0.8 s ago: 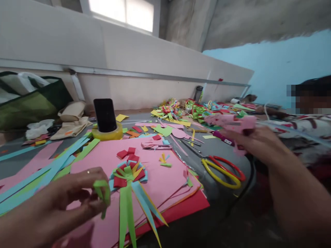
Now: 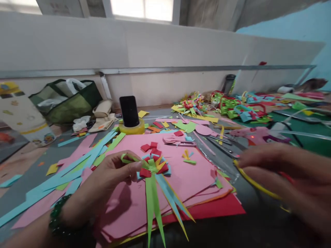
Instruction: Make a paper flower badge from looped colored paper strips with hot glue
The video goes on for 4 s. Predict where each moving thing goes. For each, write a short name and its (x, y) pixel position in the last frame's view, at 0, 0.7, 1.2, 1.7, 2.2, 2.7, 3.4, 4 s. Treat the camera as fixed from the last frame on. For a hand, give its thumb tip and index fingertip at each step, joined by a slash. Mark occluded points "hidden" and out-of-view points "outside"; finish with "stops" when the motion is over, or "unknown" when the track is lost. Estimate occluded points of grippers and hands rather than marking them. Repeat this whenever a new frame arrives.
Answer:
green looped paper strip piece: (129, 158) (142, 163) (145, 167) (144, 167) (145, 167) (145, 167) stops
left hand: (146, 163)/(142, 170) (141, 161)/(133, 173) (142, 169)/(134, 178) (134, 170)/(133, 165) (135, 187)/(147, 186) (127, 172)/(136, 166) (108, 143)/(110, 133) (85, 134)/(86, 127)
right hand: (242, 162)/(241, 162) (150, 164)/(146, 168) (156, 167)/(152, 172) (157, 169)/(153, 173) (156, 169)/(153, 173) (158, 167)/(151, 172) (156, 160)/(161, 162) (184, 137)/(176, 143)

